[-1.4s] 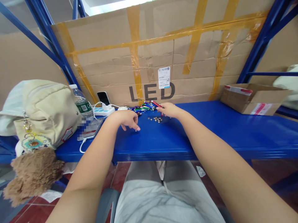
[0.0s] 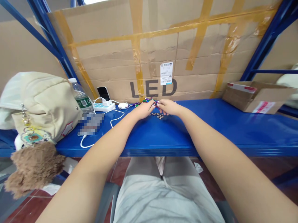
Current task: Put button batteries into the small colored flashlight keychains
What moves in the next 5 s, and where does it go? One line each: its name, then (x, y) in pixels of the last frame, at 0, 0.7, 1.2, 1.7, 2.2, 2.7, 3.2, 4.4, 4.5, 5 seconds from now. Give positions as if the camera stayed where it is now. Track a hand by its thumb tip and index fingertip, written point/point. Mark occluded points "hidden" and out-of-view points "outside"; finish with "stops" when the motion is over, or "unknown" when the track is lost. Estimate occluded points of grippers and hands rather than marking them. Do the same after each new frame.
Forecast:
left hand: (155, 106)/(156, 105) (157, 105)/(157, 108) (155, 102)/(156, 104) (155, 105)/(155, 108) (155, 104)/(156, 108) (156, 103)/(157, 107) (160, 107)/(159, 112) (156, 108)/(158, 106) stops
right hand: (157, 106)/(159, 109) (156, 104)/(156, 104) (155, 103)/(157, 109) (157, 106)/(157, 110) (157, 106)/(157, 109) (156, 103)/(157, 109) (159, 99)/(158, 104) (158, 106)/(163, 108) (159, 106)/(163, 107) (160, 105)/(164, 106)

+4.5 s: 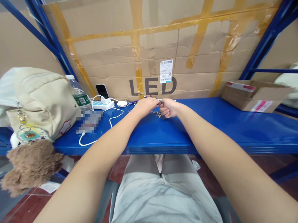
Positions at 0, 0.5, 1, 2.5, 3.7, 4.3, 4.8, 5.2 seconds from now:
red flashlight keychain: (158, 102) (159, 100) (154, 101) (149, 112) hidden hidden hidden hidden
left hand: (157, 105)/(157, 105) (157, 103)/(156, 104) (155, 98)/(154, 106) (152, 115)/(152, 114) (144, 104)/(144, 104) (150, 98)/(151, 96) (149, 102)/(152, 100) (153, 105)/(158, 102)
right hand: (158, 104)/(163, 105) (159, 103)/(164, 104) (157, 97)/(159, 101) (171, 115)/(176, 116) (165, 103)/(168, 104) (156, 103)/(158, 99) (150, 105)/(152, 105) (156, 106)/(158, 111)

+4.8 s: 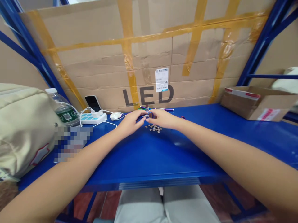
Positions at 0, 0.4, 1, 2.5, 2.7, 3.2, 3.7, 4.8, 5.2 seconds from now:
blue flashlight keychain: (145, 116) (148, 118) (145, 121) (148, 126) (149, 128) (152, 126) (150, 125) (153, 125) (149, 123)
left hand: (145, 118)/(148, 114) (150, 122)/(155, 118) (148, 124)/(152, 123) (152, 128)/(154, 126) (152, 128)/(154, 126) (152, 129)/(151, 126) (151, 128)/(148, 127) (151, 127)/(150, 124) (150, 120)/(151, 129)
right hand: (147, 120)/(149, 120) (154, 122)/(156, 127) (155, 126)/(155, 126) (154, 126)/(157, 128) (154, 127)/(158, 128) (155, 125)/(155, 123) (172, 113)/(171, 112) (152, 122)/(159, 128) (151, 119)/(155, 124)

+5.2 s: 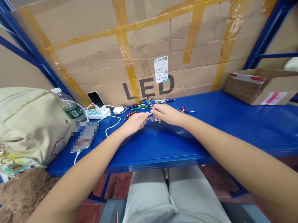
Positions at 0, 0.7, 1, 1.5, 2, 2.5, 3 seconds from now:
blue flashlight keychain: (149, 115) (145, 123) (136, 119) (135, 123) stops
left hand: (150, 112)/(152, 121) (148, 124)/(151, 120) (141, 120)/(140, 118) (163, 139)/(167, 134) (157, 124)/(158, 125) (157, 107)/(154, 107) (154, 105)/(154, 104)
right hand: (151, 111)/(155, 115) (177, 119)/(183, 120) (171, 120)/(180, 122) (177, 109)/(184, 112) (178, 110)/(185, 112) (176, 105)/(180, 107) (163, 109)/(159, 98)

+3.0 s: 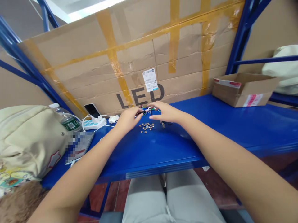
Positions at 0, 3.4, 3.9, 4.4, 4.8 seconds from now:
black flashlight keychain: (143, 112) (156, 117) (157, 118) (152, 119) (149, 119)
right hand: (150, 117)/(148, 107) (154, 123)/(158, 124) (154, 124)/(157, 124) unknown

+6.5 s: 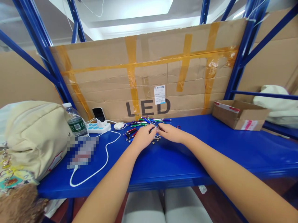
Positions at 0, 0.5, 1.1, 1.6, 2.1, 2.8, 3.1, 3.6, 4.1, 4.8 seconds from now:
black flashlight keychain: (152, 129) (153, 130) (154, 131) (150, 128) (150, 130) (156, 130) (158, 131) (152, 129) (152, 129) (150, 137)
left hand: (155, 129)/(157, 132) (156, 130)/(157, 128) (158, 130)/(158, 134) (153, 127)/(154, 130) (153, 128)/(153, 127) (156, 132)/(158, 129) (157, 132)/(159, 131) (157, 129)/(157, 126) (157, 126)/(154, 132) (154, 138)/(154, 139)
right hand: (156, 130)/(160, 132) (157, 131)/(160, 134) (158, 129)/(160, 132) (160, 129)/(164, 131) (172, 132)/(180, 135) (158, 129)/(163, 132) (159, 131)/(164, 132) (158, 128)/(161, 130) (157, 128)/(159, 130) (163, 135)/(165, 138)

